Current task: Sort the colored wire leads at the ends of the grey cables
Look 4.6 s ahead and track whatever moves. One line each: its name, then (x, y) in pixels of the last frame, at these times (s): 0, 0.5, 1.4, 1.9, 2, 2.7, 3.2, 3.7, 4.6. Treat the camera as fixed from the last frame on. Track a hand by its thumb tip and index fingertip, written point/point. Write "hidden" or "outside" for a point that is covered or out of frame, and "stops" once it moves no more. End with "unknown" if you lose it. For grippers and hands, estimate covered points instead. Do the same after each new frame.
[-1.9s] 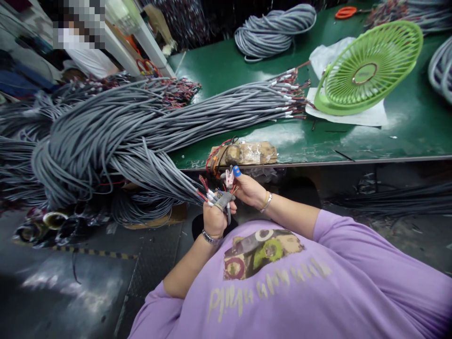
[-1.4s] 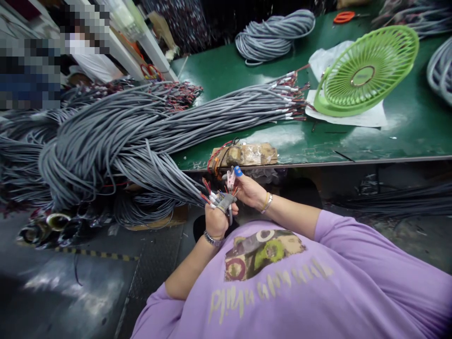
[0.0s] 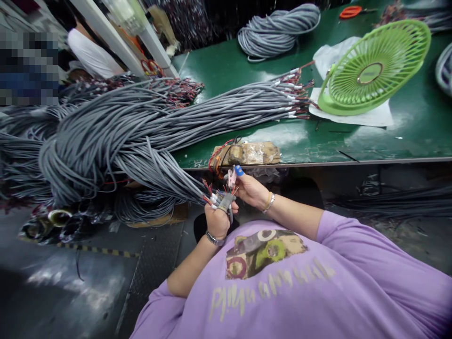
left hand: (230, 195)/(232, 199) (232, 203)/(234, 209) (233, 200)/(234, 204) (227, 200)/(229, 203) (226, 200)/(229, 203) (227, 200)/(229, 203) (227, 200)/(229, 202) (225, 195)/(228, 197) (226, 197)/(228, 198)
right hand: (237, 164)/(229, 179) (233, 194)/(236, 195) (233, 197)/(237, 196) (226, 196)/(232, 197) (226, 196)/(232, 197) (227, 195)/(231, 195) (229, 196)/(234, 195) (238, 168)/(234, 181) (239, 161)/(228, 178)

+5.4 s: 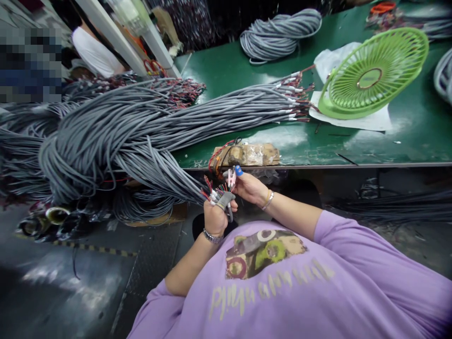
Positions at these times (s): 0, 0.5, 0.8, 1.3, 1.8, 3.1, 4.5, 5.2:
bunch of grey cables with colored leads: (165, 173) (164, 172) (164, 173) (163, 173) (164, 174) (166, 173) (157, 190) (148, 203)
left hand: (230, 193)/(231, 196) (228, 198)/(231, 202) (229, 194)/(231, 198) (229, 194)/(231, 199) (231, 196)/(231, 202) (233, 193)/(233, 199) (242, 219)/(246, 216) (210, 243)/(218, 224)
right hand: (234, 164)/(227, 176) (232, 169)/(228, 178) (234, 169)/(231, 179) (235, 165)/(228, 179) (237, 163)/(227, 177) (237, 162)/(226, 176) (241, 217)/(241, 215) (249, 229)/(249, 225)

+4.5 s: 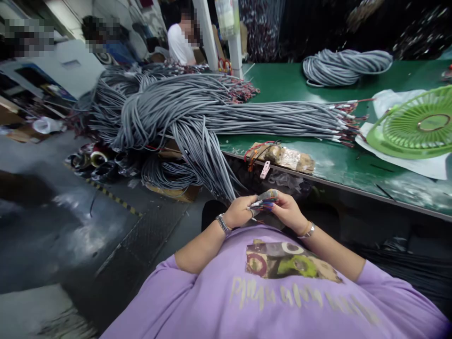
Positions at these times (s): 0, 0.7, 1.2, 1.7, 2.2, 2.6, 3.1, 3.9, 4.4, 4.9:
bunch of grey cables with colored leads: (203, 156) (201, 160) (209, 157) (216, 152) (215, 152) (213, 150) (215, 151) (216, 151) stops
left hand: (260, 210)/(264, 209) (236, 211)/(246, 200) (255, 196)/(258, 192) (259, 198)/(254, 203) (256, 201)/(252, 203) (249, 191)/(246, 197) (252, 194)/(249, 200) (249, 189)/(246, 194) (247, 190)/(243, 195) (257, 186)/(253, 195)
right hand: (264, 205)/(263, 204) (272, 214)/(271, 212) (258, 197)/(260, 200) (255, 189)/(257, 191) (252, 193)/(255, 194) (251, 191)/(254, 193) (249, 189)/(251, 191) (252, 190)/(255, 192) (260, 193)/(261, 197) (268, 166)/(262, 176)

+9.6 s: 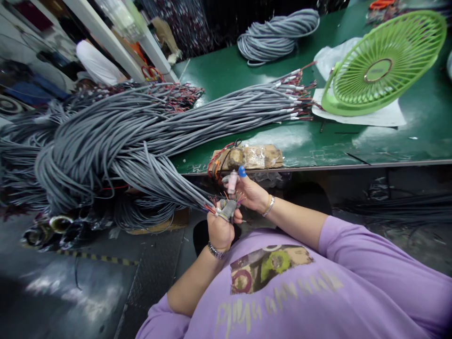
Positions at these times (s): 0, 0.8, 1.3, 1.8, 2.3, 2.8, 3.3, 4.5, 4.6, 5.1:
left hand: (232, 201)/(234, 208) (230, 200)/(232, 205) (230, 202)/(232, 209) (226, 204)/(228, 207) (229, 202)/(229, 205) (228, 208)/(228, 210) (226, 202)/(227, 206) (232, 211)/(233, 215) (236, 211)/(236, 216) (233, 208)/(236, 215)
right hand: (238, 164)/(228, 180) (237, 167)/(227, 183) (238, 165)/(228, 180) (237, 172)/(230, 184) (234, 166)/(227, 180) (240, 168)/(229, 186) (234, 172)/(228, 184) (234, 194)/(238, 199) (235, 201)/(239, 200) (240, 198)/(240, 197)

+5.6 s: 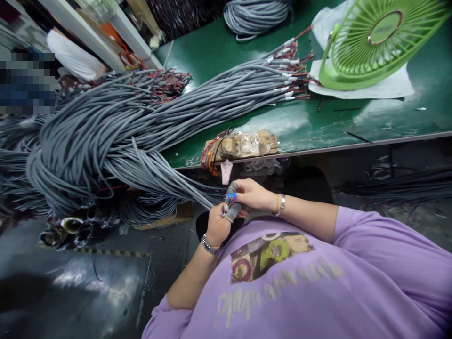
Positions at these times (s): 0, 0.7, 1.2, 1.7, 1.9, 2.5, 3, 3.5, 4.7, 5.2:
left hand: (241, 208)/(241, 214) (231, 204)/(236, 209) (223, 199)/(229, 205) (224, 200)/(230, 205) (227, 201)/(233, 208) (226, 200)/(231, 206) (223, 200)/(228, 206) stops
right hand: (226, 197)/(233, 198) (218, 202)/(228, 202) (222, 197)/(231, 194) (218, 197)/(228, 194) (219, 198)/(230, 198) (226, 188)/(232, 191) (225, 197)/(230, 197) (222, 198)/(232, 196) (222, 194)/(224, 187) (231, 169)/(230, 178)

